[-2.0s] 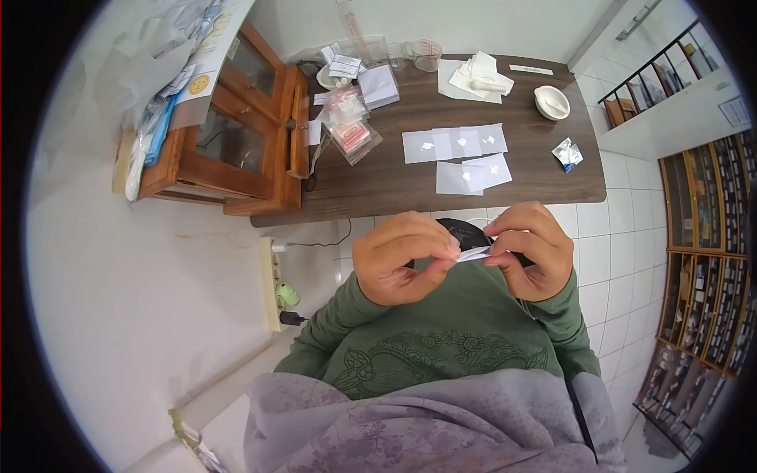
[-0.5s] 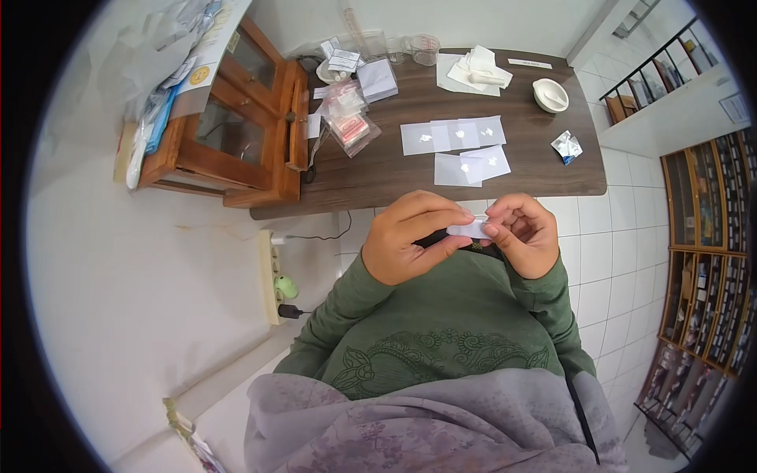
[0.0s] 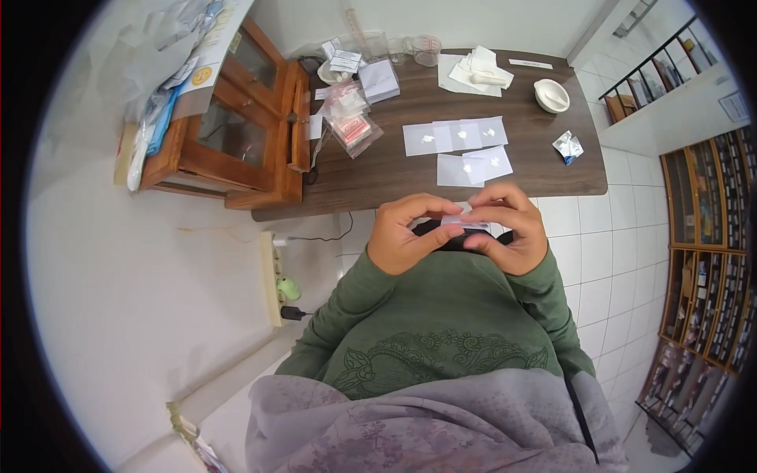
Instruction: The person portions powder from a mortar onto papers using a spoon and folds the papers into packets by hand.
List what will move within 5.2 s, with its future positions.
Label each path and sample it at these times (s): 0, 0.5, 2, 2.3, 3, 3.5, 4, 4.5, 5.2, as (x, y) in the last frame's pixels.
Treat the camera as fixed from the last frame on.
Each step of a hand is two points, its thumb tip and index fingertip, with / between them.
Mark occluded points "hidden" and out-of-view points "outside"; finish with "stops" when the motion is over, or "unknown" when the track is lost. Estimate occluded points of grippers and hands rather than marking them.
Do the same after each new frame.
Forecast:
small folded white paper packet: (466, 220) (464, 213) (438, 202) (392, 196) (339, 181) (331, 175) stops
white paper with powder: (461, 170) (461, 170) (461, 170) (461, 170) (461, 170) (461, 170) (451, 171) (422, 183) (425, 185)
left hand: (455, 232)/(453, 212) (441, 213)/(440, 211) (424, 203)/(426, 200) (380, 199)/(380, 196) (348, 194)/(332, 181) (368, 182)/(354, 163) (430, 204)/(432, 179) (405, 218)/(404, 196) (410, 196)/(408, 183)
right hand: (472, 235)/(471, 212) (466, 213)/(459, 203) (444, 197)/(439, 194) (461, 197)/(456, 187) (485, 210)/(477, 205) (511, 204)/(504, 198) (512, 206)/(505, 200) (459, 188)/(449, 181) unknown

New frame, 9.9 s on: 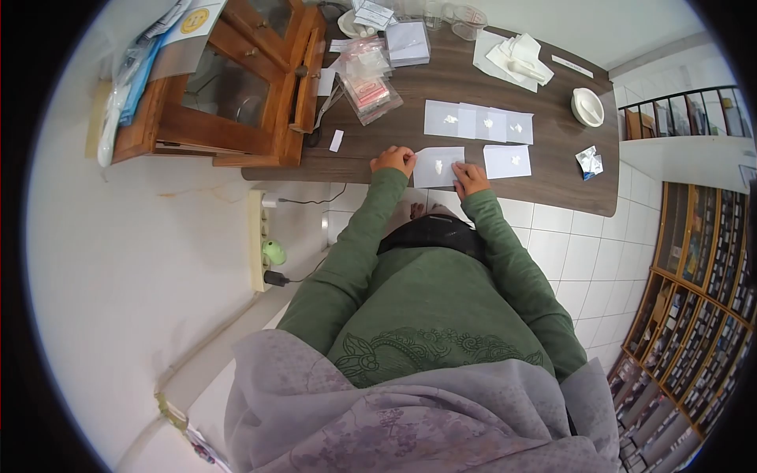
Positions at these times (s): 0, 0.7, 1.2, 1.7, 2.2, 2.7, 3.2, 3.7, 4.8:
left hand: (415, 159)/(408, 157) (431, 153)/(426, 154) (405, 153)/(403, 150) (416, 195)/(423, 181) (418, 183)/(420, 178) (418, 165)/(419, 162) (419, 166)/(418, 160) (418, 166)/(410, 153) (415, 164)/(413, 145)
right hand: (458, 183)/(455, 165) (457, 183)/(454, 165) (458, 184)/(454, 166) (457, 191)/(456, 169) (459, 190)/(457, 178) (461, 173)/(461, 170) (459, 169)/(467, 164) (458, 170)/(470, 160) (461, 170)/(470, 154)

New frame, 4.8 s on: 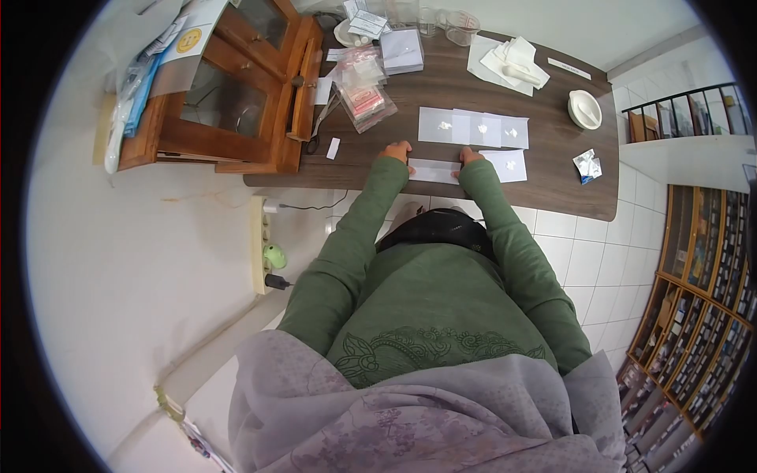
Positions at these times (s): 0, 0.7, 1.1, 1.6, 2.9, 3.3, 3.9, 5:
left hand: (410, 171)/(407, 151) (410, 173)/(417, 159) (412, 170)/(415, 166) (412, 171)/(418, 166) (411, 185)/(419, 171) stops
right hand: (455, 176)/(463, 160) (456, 175)/(457, 164) (456, 176)/(457, 170) (456, 176)/(456, 169) (618, 97)/(619, 85) unknown

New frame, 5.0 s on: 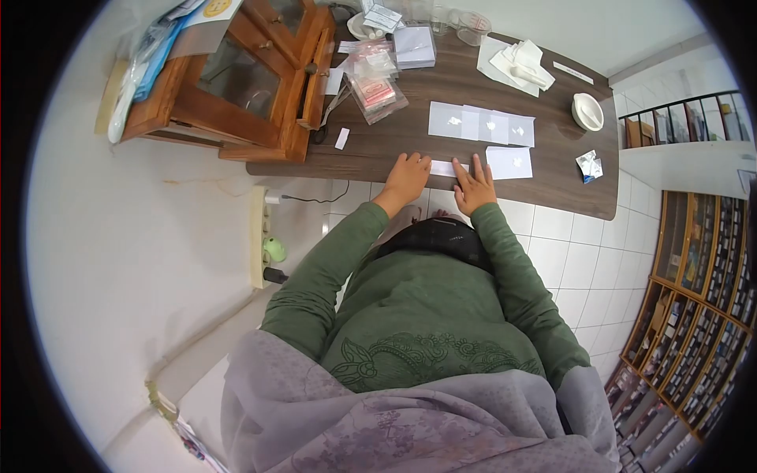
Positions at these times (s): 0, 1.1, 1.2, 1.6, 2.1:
right hand: (457, 188)/(456, 159) (462, 182)/(462, 161) (461, 182)/(460, 162) (460, 179)/(458, 166) (460, 170)/(462, 166)

